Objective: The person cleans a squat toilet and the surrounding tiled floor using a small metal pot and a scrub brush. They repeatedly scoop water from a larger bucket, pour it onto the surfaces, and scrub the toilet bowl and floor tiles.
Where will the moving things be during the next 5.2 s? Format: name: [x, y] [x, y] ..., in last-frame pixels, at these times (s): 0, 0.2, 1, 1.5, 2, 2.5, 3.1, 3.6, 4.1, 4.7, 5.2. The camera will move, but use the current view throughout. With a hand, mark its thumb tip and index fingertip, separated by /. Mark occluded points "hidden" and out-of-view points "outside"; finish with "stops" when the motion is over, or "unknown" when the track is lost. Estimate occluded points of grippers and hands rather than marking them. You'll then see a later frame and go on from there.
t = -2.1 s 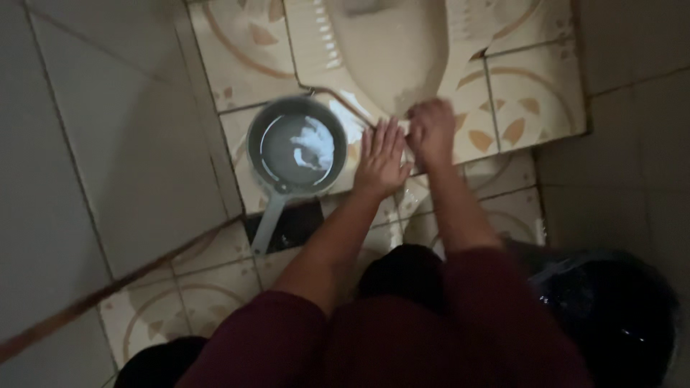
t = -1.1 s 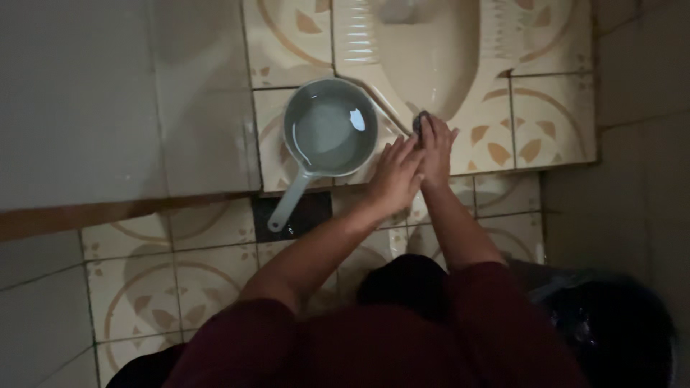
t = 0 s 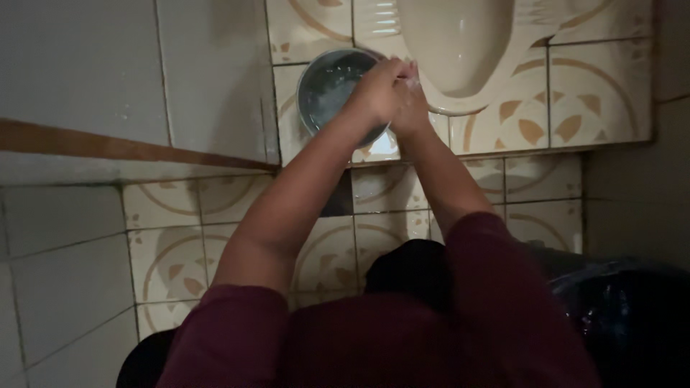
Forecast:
grey water dipper with handle: [340, 95] [340, 95] [340, 95] [350, 102] [331, 128] [331, 125] [344, 110] [334, 113] [337, 117] [344, 117] [330, 138]
dark blue scrubber: hidden hidden hidden hidden hidden [370, 75] [377, 78] [383, 80] [389, 79] [389, 85] [334, 67]
left hand: [406, 83]/[407, 77] [379, 91]/[378, 86] [355, 117]/[345, 93] [340, 140]/[346, 142] [332, 168]/[331, 159] [328, 172]/[322, 153] [340, 153]/[340, 140] [331, 155]/[319, 132] [333, 164]/[320, 137] [342, 166]/[315, 125] [329, 183]/[311, 150]
right hand: [378, 96]/[377, 74] [394, 109]/[395, 88] [379, 111]/[383, 78] [380, 112]/[382, 85] [366, 92]/[365, 81] [375, 87]/[368, 70] [373, 85]/[378, 69] [379, 91]/[382, 72] [383, 89]/[386, 71] [382, 91]/[385, 82] [343, 83]/[339, 57]

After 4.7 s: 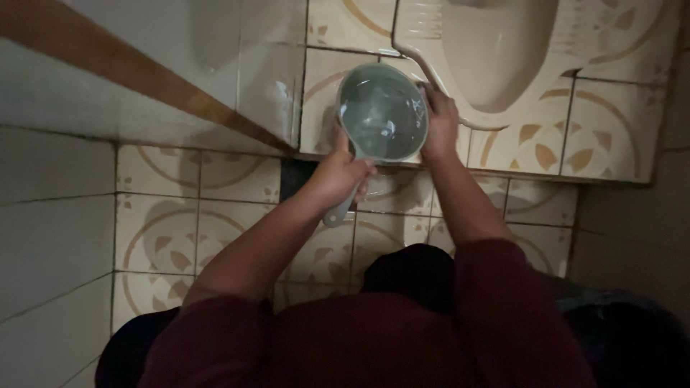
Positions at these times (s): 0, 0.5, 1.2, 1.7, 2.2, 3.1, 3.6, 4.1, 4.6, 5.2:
grey water dipper with handle: [383, 113] [365, 131] [349, 115] [346, 114] [351, 112] [351, 108] [357, 108] [351, 111] [350, 115] [347, 116]
dark blue scrubber: [424, 89] [368, 61] [379, 45] [381, 53] [392, 10] [395, 25] [384, 67] [381, 46] [378, 24] [371, 24]
left hand: [369, 162]/[346, 115] [353, 176]/[337, 141] [339, 160]/[326, 125] [338, 168]/[313, 124] [343, 166]/[311, 125] [345, 162]/[316, 120] [350, 154]/[330, 115] [338, 164]/[323, 122] [339, 163]/[320, 122] [337, 167]/[313, 125]
right hand: [417, 94]/[420, 86] [374, 79]/[376, 52] [378, 55]/[384, 34] [380, 62]/[384, 40] [388, 18]/outside [398, 29]/[393, 23] [389, 82]/[384, 60] [357, 28]/[355, 11] [372, 44]/[383, 13] [368, 49]/[380, 14]

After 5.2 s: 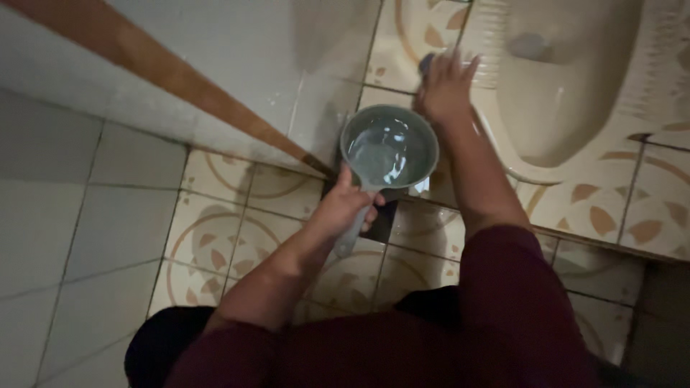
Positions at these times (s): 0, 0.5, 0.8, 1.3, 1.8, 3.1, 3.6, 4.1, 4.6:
grey water dipper with handle: [389, 148] [387, 183] [373, 200] [367, 203] [333, 231] [343, 220] [350, 220] [363, 226] [357, 216]
dark blue scrubber: [428, 66] [412, 82] [391, 113] [382, 131] [358, 126] [356, 122] [365, 113] [418, 106] [445, 76]
left hand: [372, 194]/[356, 152] [357, 229]/[358, 180] [345, 241]/[348, 192] [334, 250]/[339, 197] [297, 270]/[301, 217] [317, 254]/[327, 220] [317, 257]/[327, 211] [322, 260]/[333, 213] [317, 254]/[326, 205]
right hand: [422, 88]/[439, 58] [405, 106]/[416, 73] [395, 131]/[393, 107] [375, 141]/[372, 124] [368, 110]/[352, 116] [354, 115]/[359, 96] [367, 131]/[368, 105] [413, 125]/[412, 104] [444, 75]/[446, 66]

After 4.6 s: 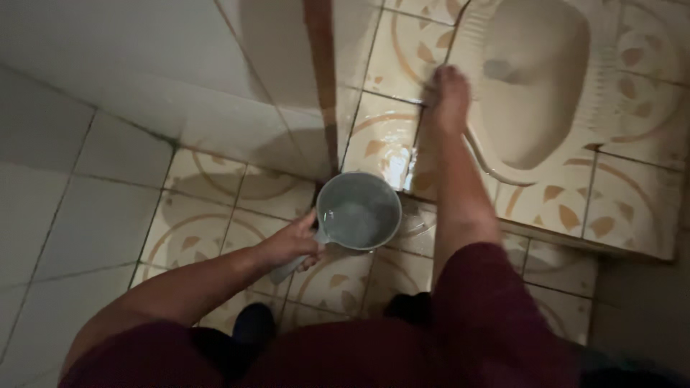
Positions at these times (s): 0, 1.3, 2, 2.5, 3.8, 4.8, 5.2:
grey water dipper with handle: [358, 211] [407, 202] [421, 198] [388, 215] [385, 187] [362, 215] [358, 205]
dark blue scrubber: [434, 86] [416, 132] [440, 152] [392, 128] [349, 117] [357, 86] [362, 64]
left hand: [320, 248]/[325, 202] [370, 243]/[372, 194] [388, 239]/[391, 195] [349, 256]/[353, 197] [336, 229]/[350, 192] [318, 254]/[328, 207] [311, 250]/[323, 200]
right hand: [433, 86]/[435, 77] [417, 152]/[415, 131] [442, 170]/[444, 147] [393, 147]/[392, 122] [352, 145]/[347, 125] [357, 99]/[370, 72] [359, 91]/[376, 62]

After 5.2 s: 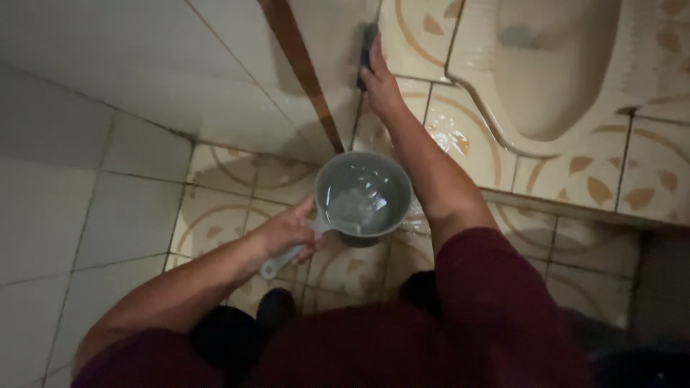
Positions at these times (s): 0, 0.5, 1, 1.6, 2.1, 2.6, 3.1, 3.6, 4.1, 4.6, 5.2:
grey water dipper with handle: [363, 195] [361, 216] [347, 223] [356, 222] [376, 207] [366, 202] [373, 194] [375, 188] [381, 188] [405, 145] [411, 118]
dark blue scrubber: [367, 56] [361, 97] [361, 111] [363, 105] [363, 68] [363, 57] [359, 63] [357, 21] [362, 62] [433, 39] [441, 38]
left hand: [318, 240]/[329, 192] [314, 254]/[331, 203] [305, 260]/[320, 207] [320, 257]/[334, 211] [338, 246]/[345, 194] [330, 242]/[334, 191] [337, 235]/[345, 182] [338, 230]/[347, 180] [344, 228]/[352, 178] [378, 193]/[374, 149] [393, 176]/[370, 138]
right hand: [366, 83]/[381, 52] [361, 121]/[366, 84] [364, 135]/[371, 96] [363, 118]/[375, 78] [368, 89]/[377, 54] [365, 75]/[379, 23] [368, 88]/[371, 38] [361, 60]/[370, 5] [363, 89]/[371, 39] [432, 54]/[440, 18] [452, 62]/[463, 34]

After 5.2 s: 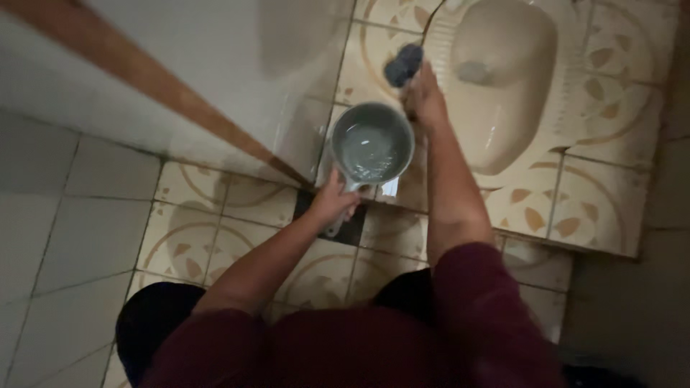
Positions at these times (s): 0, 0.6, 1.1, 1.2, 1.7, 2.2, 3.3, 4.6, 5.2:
grey water dipper with handle: [372, 143] [385, 130] stops
dark blue scrubber: [402, 66] [400, 61] [400, 61] [400, 61] hidden hidden [421, 43] [438, 16] [425, 10]
left hand: [355, 195]/[335, 157] [363, 176]/[347, 137] [393, 113]/[392, 124] [428, 106]/[428, 115] [406, 73]/[404, 73] [419, 60]/[410, 55] [420, 48]/[426, 41] [442, 39]/[440, 30] [434, 33]/[432, 23]
right hand: [414, 86]/[424, 61] [425, 144]/[445, 123] [428, 135]/[449, 114] [428, 136]/[448, 113] [424, 133]/[450, 112] [427, 134]/[440, 107] [423, 132]/[437, 108] [423, 131]/[449, 116] [423, 130]/[449, 117]

